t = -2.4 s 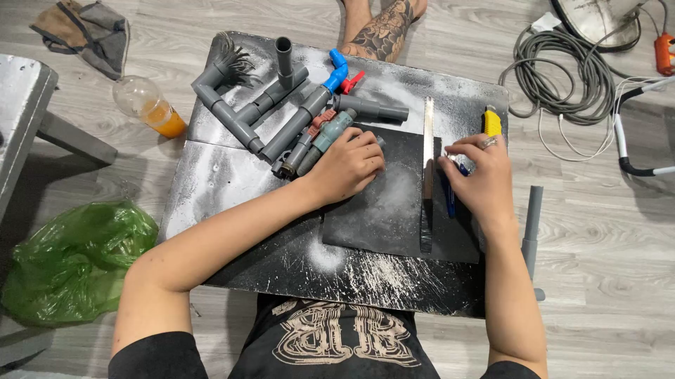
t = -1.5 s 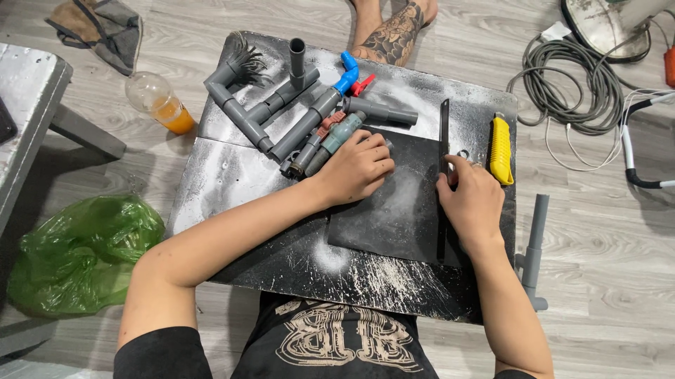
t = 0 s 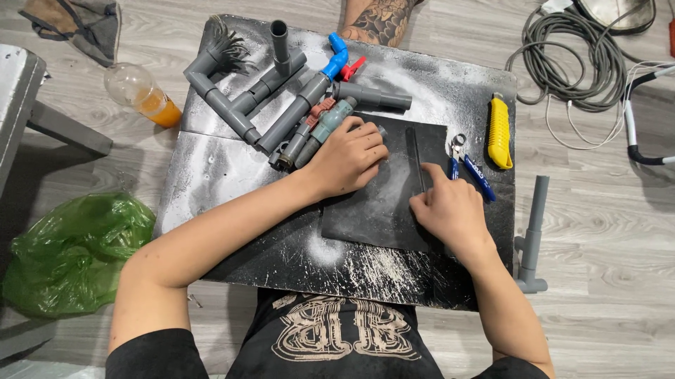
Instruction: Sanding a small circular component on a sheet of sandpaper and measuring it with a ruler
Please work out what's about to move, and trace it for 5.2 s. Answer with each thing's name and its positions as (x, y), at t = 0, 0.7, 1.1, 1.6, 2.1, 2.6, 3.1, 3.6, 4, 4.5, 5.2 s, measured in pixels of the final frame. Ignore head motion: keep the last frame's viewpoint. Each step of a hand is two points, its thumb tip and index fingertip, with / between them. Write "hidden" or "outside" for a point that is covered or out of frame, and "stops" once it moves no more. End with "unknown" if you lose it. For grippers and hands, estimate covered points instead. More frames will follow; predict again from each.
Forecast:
thin metal ruler-like blade: (421, 192) (429, 192) (433, 192) (426, 190) (424, 190) (427, 189) (431, 188) (430, 189) (432, 186) (398, 210) (433, 201)
left hand: (383, 155)/(378, 158) (381, 154)/(380, 158) (381, 154)/(380, 158) (380, 154)/(379, 157) (380, 154)/(379, 157) (380, 155)/(379, 157) (379, 157)/(379, 156) (379, 156)/(378, 158) (379, 156)/(379, 158) (366, 143)/(371, 143) (375, 159)/(380, 157)
right hand: (424, 197)/(426, 168) (427, 195)/(428, 166) (430, 194)/(434, 166) (425, 194)/(427, 165) (423, 196)/(426, 165) (424, 194)/(428, 165) (432, 191)/(433, 163) (429, 192)/(432, 163) (431, 191)/(435, 162) (398, 207)/(392, 172) (433, 184)/(434, 153)

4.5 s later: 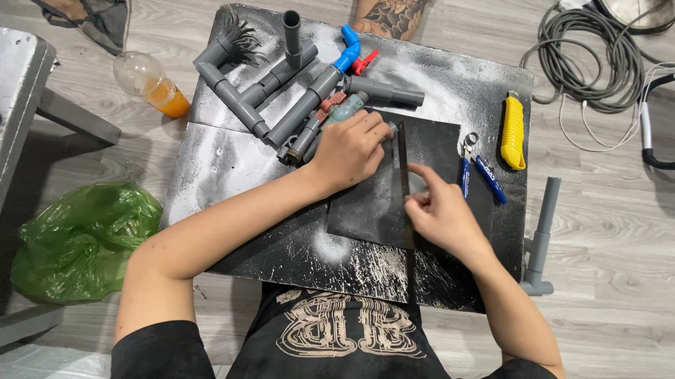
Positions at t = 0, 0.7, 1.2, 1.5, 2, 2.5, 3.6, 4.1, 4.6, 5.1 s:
thin metal ruler-like blade: (407, 208) (444, 202) (441, 208) (440, 208) (440, 208) (439, 208) (441, 207) (441, 208) (457, 199) (490, 177)
left hand: (378, 140)/(383, 140) (386, 156)/(391, 154) (386, 154)/(389, 154) (387, 154)/(389, 153) (387, 150)/(392, 151) (388, 150)/(390, 153) stops
right hand: (407, 205)/(403, 170) (444, 184)/(446, 151) (442, 187)/(445, 153) (442, 189)/(444, 154) (442, 188)/(445, 153) (443, 187)/(445, 154) (438, 179)/(453, 153) (440, 176)/(451, 153) (459, 172)/(461, 147) (492, 154)/(490, 129)

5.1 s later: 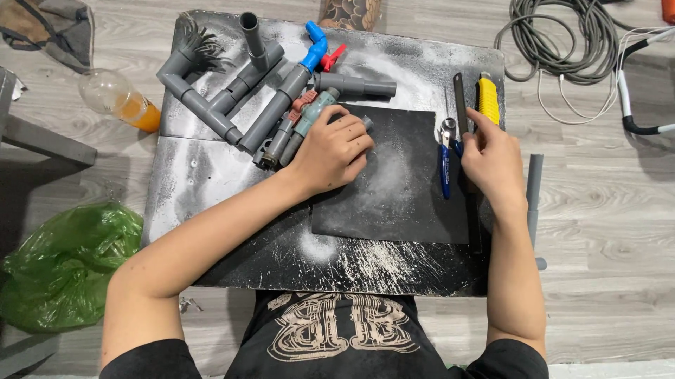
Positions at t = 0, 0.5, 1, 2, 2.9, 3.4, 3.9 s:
thin metal ruler-like blade: (467, 161) (469, 150) (465, 127) stops
small gray ring: (449, 124) (449, 124) (447, 123) (417, 153) (380, 173) stops
right hand: (470, 137)/(466, 112) (471, 132)/(473, 113) (453, 131)/(448, 123) (415, 158)/(415, 136) (388, 183)/(386, 169) (389, 180)/(387, 178) (388, 179)/(385, 178)

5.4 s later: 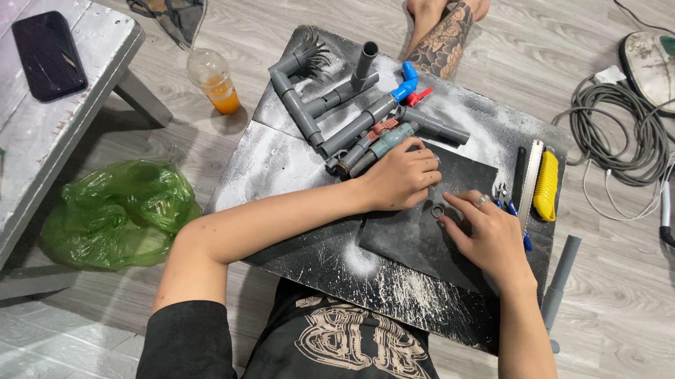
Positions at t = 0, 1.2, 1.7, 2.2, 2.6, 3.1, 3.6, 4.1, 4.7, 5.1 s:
small gray ring: (438, 212) (445, 213) (440, 212) (452, 210) (448, 207) (436, 225) (439, 211) (444, 220) (431, 229) (441, 220)
right hand: (444, 217)/(444, 200) (446, 216)/(447, 216) (442, 215)/(443, 214) (454, 213)/(455, 213) (449, 212)/(449, 208) (438, 230)/(439, 224) (439, 215)/(442, 212) (446, 225)/(446, 221) (430, 232)/(435, 231) (439, 220)/(445, 223)

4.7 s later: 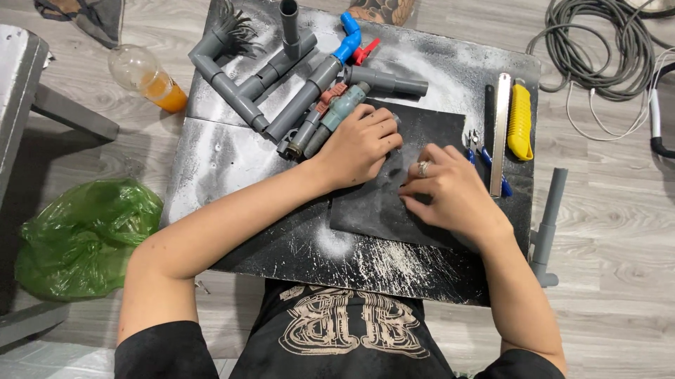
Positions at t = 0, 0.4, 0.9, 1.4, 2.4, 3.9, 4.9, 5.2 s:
small gray ring: (402, 194) (412, 182) (405, 172) (411, 180) (416, 174) (405, 174) (392, 175) (395, 175)
right hand: (401, 198)/(406, 195) (410, 183)/(416, 184) (404, 176)/(408, 175) (415, 186)/(416, 180) (415, 177)/(422, 177) (408, 183)/(407, 173) (395, 178)/(395, 176) (397, 179)/(397, 175)

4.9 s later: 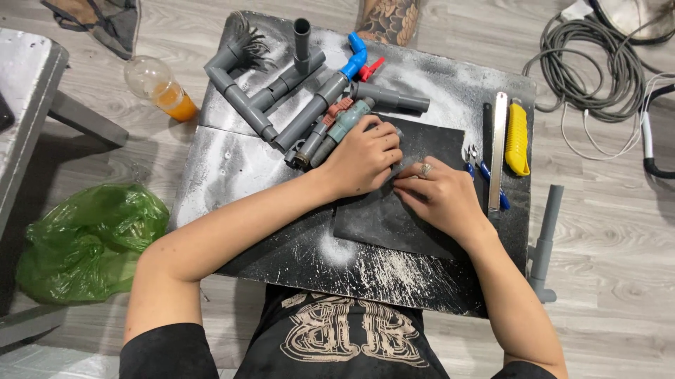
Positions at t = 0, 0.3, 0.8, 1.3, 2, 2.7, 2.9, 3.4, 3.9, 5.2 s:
small gray ring: (395, 186) (398, 186) (397, 186) (402, 186) (403, 182) (404, 182) (404, 180) (408, 178) (405, 179) (411, 183)
short gray pipe piece: (398, 133) (397, 133) (398, 135) (397, 133) (398, 133) (399, 134) (398, 134) (401, 171) (400, 172) (401, 178)
left hand: (389, 158)/(391, 161) (392, 159)/(391, 162) (388, 160)/(390, 162) (389, 159)/(390, 161) (389, 159)/(391, 161) (392, 159)/(394, 159) (393, 158)/(396, 157) (396, 176)/(402, 163) (403, 179)/(405, 165) (411, 182)/(405, 170)
right hand: (397, 189)/(398, 188) (400, 190)/(400, 187) (398, 190)/(400, 187) (407, 186)/(406, 187) (410, 189)/(404, 182) (413, 184)/(404, 181) (410, 187)/(402, 179) (412, 184)/(407, 173) (409, 183)/(406, 176) (415, 185)/(411, 178)

